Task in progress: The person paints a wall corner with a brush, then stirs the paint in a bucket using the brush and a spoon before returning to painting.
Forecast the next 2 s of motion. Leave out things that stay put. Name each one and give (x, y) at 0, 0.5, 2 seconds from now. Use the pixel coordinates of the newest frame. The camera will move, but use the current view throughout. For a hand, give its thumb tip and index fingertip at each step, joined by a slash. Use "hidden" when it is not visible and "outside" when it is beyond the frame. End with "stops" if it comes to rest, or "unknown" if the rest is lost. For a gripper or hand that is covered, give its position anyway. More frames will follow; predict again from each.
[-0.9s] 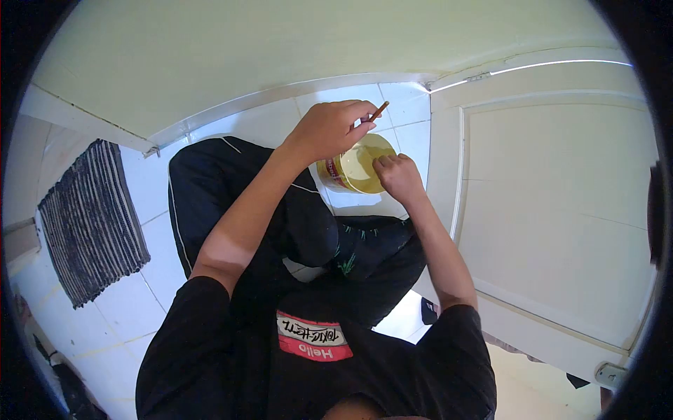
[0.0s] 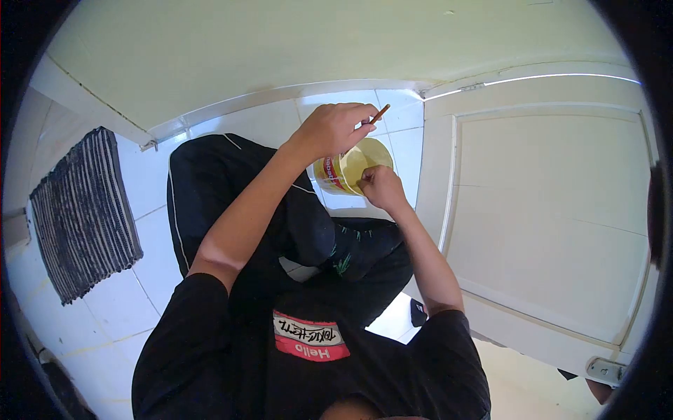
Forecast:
stirring spoon: (362, 182) (381, 172) (374, 173)
right hand: (362, 182)/(367, 183) (379, 170)/(383, 175) (374, 171)/(380, 175)

